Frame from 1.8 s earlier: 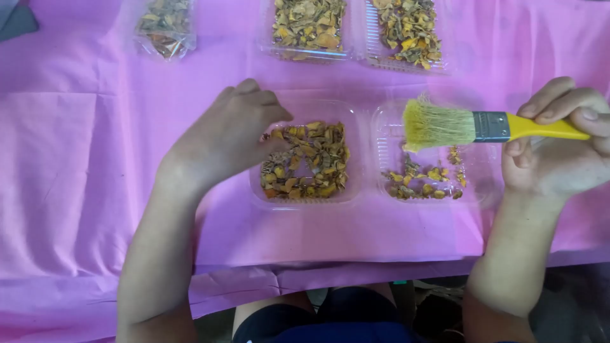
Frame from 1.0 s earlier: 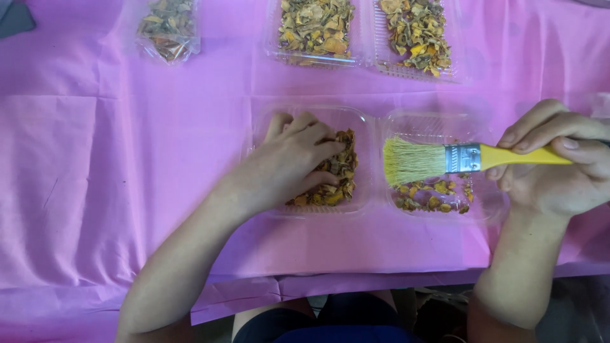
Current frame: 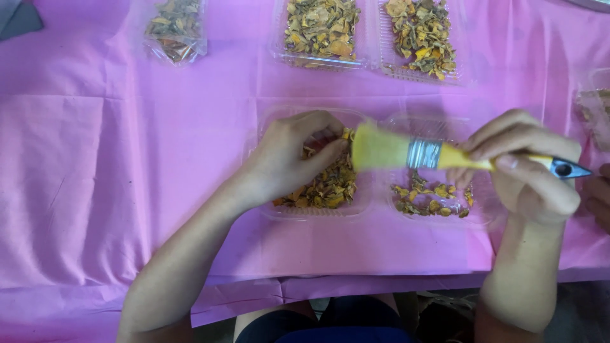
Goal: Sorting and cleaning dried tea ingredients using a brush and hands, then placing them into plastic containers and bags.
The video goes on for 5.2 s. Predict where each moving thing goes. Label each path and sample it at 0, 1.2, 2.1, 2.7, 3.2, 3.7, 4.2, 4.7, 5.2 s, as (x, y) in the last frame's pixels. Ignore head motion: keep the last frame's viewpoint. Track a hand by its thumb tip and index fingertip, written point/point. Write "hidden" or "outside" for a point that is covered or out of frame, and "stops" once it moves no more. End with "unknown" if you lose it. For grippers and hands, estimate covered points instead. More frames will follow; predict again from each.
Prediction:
yellow-handled paintbrush: (443, 156) (447, 156) (514, 99) (479, 133) (439, 159) (444, 173) (457, 189) (489, 138) (504, 137)
pinch of dried tea pieces: hidden hidden hidden (346, 145) (353, 130) (359, 139) (367, 153) (407, 165) hidden
left hand: (341, 144)/(341, 146) (343, 138)/(344, 138) (335, 159)/(336, 136) (339, 144)/(339, 140) (350, 134)/(347, 136) (352, 143)/(350, 144) (362, 157)/(360, 155) (400, 169)/(402, 169) (325, 182)/(332, 146)
right hand: (501, 160)/(478, 162) (516, 155)/(483, 154) (589, 121)/(553, 111) (552, 136)/(523, 136) (498, 162)/(477, 165) (517, 170)/(485, 171) (530, 172)/(501, 181) (566, 144)/(537, 145) (599, 134)/(552, 143)

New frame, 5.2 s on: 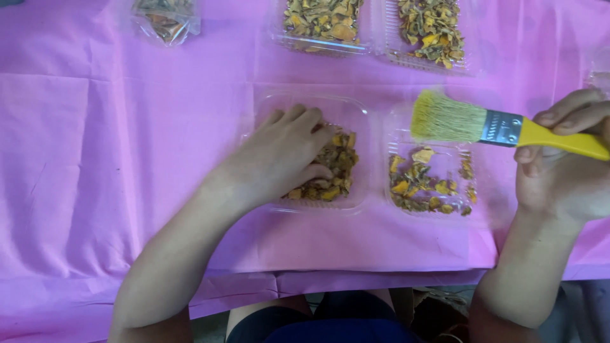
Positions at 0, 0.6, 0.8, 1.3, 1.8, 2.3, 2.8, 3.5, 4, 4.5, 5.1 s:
yellow-handled paintbrush: (513, 131) (499, 139) (488, 144) (472, 150) (465, 152) (484, 138) (473, 157) (489, 124) (481, 132) (477, 134) (462, 150)
pinch of dried tea pieces: hidden hidden (355, 152) (364, 134) (360, 119) (364, 134) (375, 149) hidden hidden hidden hidden
pinch of dried tea pieces: hidden hidden hidden hidden hidden hidden hidden hidden hidden (322, 129) (346, 136)
left hand: (323, 174)/(331, 136) (341, 168)/(348, 152) (340, 143)/(338, 147) (359, 141)/(355, 129) (354, 127)/(359, 117) (356, 133)/(362, 132) (367, 147)/(376, 136) (378, 152)/(408, 143) (304, 169)/(314, 140) (279, 141)/(307, 141) (346, 140)/(349, 133)
right hand: outside/(563, 138) (595, 120)/(549, 143) (578, 131)/(533, 146) (559, 135)/(517, 144) (558, 144)/(511, 151) (580, 138)/(536, 147) (560, 143)/(519, 160) (582, 122)/(535, 130) (571, 120)/(528, 134) (565, 123)/(524, 136) (549, 140)/(509, 147)

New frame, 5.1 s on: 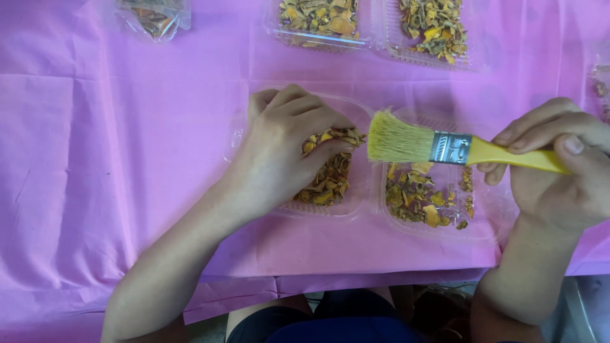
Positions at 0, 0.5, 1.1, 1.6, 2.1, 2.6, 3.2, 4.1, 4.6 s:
yellow-handled paintbrush: (467, 150) (466, 156) (468, 162) (523, 115) (518, 119) (502, 126) (494, 129) (455, 178) (465, 162)
pinch of dried tea pieces: (347, 137) (349, 138) (358, 148) (369, 130) hidden hidden hidden hidden hidden
pinch of dried tea pieces: hidden hidden hidden hidden hidden hidden (343, 166) (358, 141) (354, 147)
left hand: (347, 141)/(351, 134) (352, 145)/(354, 133) (356, 159)/(361, 140) (369, 125)/(361, 123) (324, 142)/(326, 122) (317, 181)/(327, 167) (341, 185)/(343, 157) (351, 149)/(361, 136) (355, 157)/(360, 146)
right hand: (560, 140)/(517, 147) (558, 149)/(515, 158) (561, 149)/(515, 158) outside/(575, 124) outside/(566, 123) outside/(552, 126) (604, 139)/(543, 130) (539, 162)/(497, 168) (557, 149)/(513, 164)

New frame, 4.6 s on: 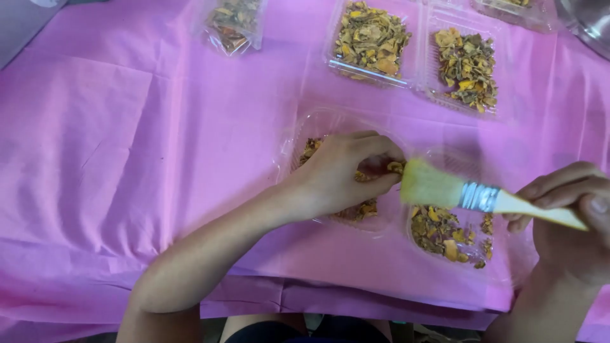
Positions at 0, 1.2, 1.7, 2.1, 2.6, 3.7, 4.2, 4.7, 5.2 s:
yellow-handled paintbrush: (494, 200) (520, 193) (497, 197) (496, 190) (544, 171) (527, 180) (523, 180) (516, 182) (511, 186)
pinch of dried tea pieces: (396, 168) (404, 163) (413, 170) (410, 160) (422, 165) hidden hidden hidden hidden
left hand: (395, 176)/(401, 167) (398, 167)/(409, 161) (404, 172)/(418, 164) (403, 164)/(414, 151) (418, 172)/(425, 165) (339, 180)/(356, 163) (322, 191)/(350, 164) (313, 174)/(344, 167) (352, 145)/(358, 146)
right hand: (584, 198)/(542, 207) outside/(566, 213) (588, 201)/(558, 200) (582, 195)/(534, 190) outside/(590, 180) outside/(577, 186) outside/(569, 185) outside/(563, 187) outside/(558, 192)

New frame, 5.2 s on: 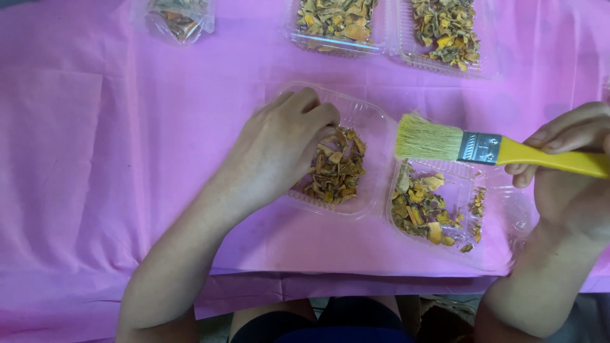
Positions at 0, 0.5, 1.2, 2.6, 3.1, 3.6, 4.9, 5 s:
yellow-handled paintbrush: (498, 150) (470, 156) (467, 156) (531, 111) (532, 115) (468, 145) (467, 148) (456, 166)
pinch of dried tea pieces: (336, 131) (362, 129) (367, 127) hidden hidden hidden hidden hidden
pinch of dried tea pieces: hidden hidden hidden hidden (341, 142) (356, 119) (359, 113) (365, 115)
left hand: (321, 127)/(327, 128) (345, 127)/(363, 125) (347, 129)/(367, 123) (310, 189)/(327, 137) (331, 145)/(346, 145) (353, 129)/(359, 123) (358, 129)/(356, 125) (361, 131)/(364, 124)
right hand: (609, 137)/(548, 149) (587, 160)/(521, 165) (592, 157)/(519, 163) outside/(580, 119) outside/(581, 123) (584, 145)/(515, 149) (570, 146)/(512, 152) (550, 151)/(501, 164)

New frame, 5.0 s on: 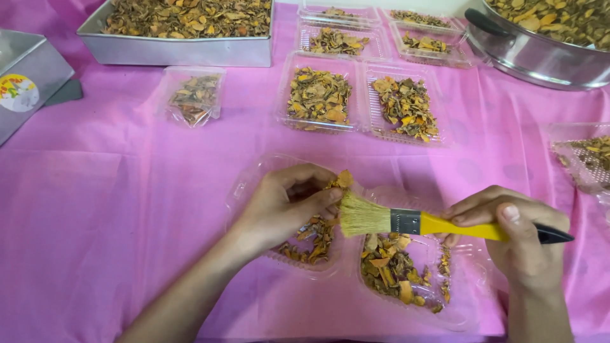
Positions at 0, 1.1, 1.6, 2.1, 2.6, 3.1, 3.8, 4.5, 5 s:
yellow-handled paintbrush: (425, 223) (470, 176) (477, 179) (493, 177) (498, 177) (482, 182) (463, 198) (415, 229) (411, 232)
clear plastic clamshell container: (351, 240) (351, 240) (351, 240) (365, 260) (358, 216) (355, 224) stops
pinch of dried tea pieces: hidden hidden hidden hidden hidden hidden (320, 220) (333, 199) (333, 194)
left hand: (338, 195)/(341, 189) (381, 242)/(394, 230) (284, 272)/(297, 180) outside/(412, 288) (399, 324)/(410, 237) (297, 250)/(314, 202) (321, 230)/(328, 218) (325, 199)/(331, 196) (322, 197)/(329, 194)
right hand: (498, 207)/(463, 220) (567, 175)/(508, 182) (588, 176)/(518, 185) (609, 182)/(541, 188) (604, 203)/(545, 186) (600, 188)/(526, 193) (568, 183)/(500, 200) (479, 231)/(448, 229) (479, 230)/(448, 230)

